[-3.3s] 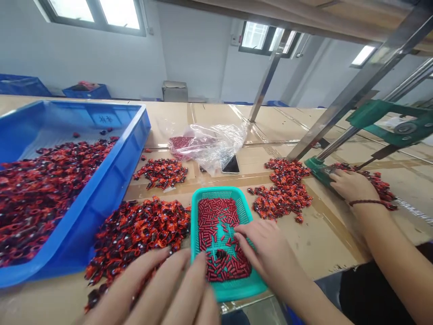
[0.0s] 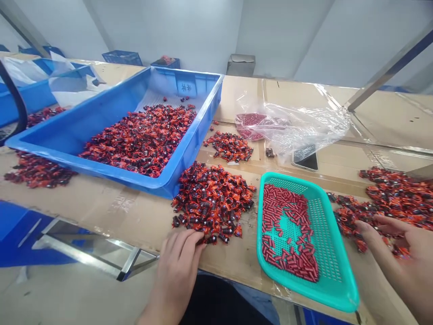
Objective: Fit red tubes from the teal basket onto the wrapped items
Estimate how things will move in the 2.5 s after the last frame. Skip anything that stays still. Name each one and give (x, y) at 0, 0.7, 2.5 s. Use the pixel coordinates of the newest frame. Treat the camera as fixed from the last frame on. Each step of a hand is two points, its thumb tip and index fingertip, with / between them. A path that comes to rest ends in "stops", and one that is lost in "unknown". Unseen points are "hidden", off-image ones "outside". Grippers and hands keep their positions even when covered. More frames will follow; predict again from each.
black and red wrapped item: hidden (238, 254) (280, 295)
left hand: (200, 241)/(203, 235) (240, 254)/(234, 248) (266, 285)/(270, 305)
right hand: (358, 227)/(362, 225) (285, 232)/(283, 238) (303, 297)/(288, 298)

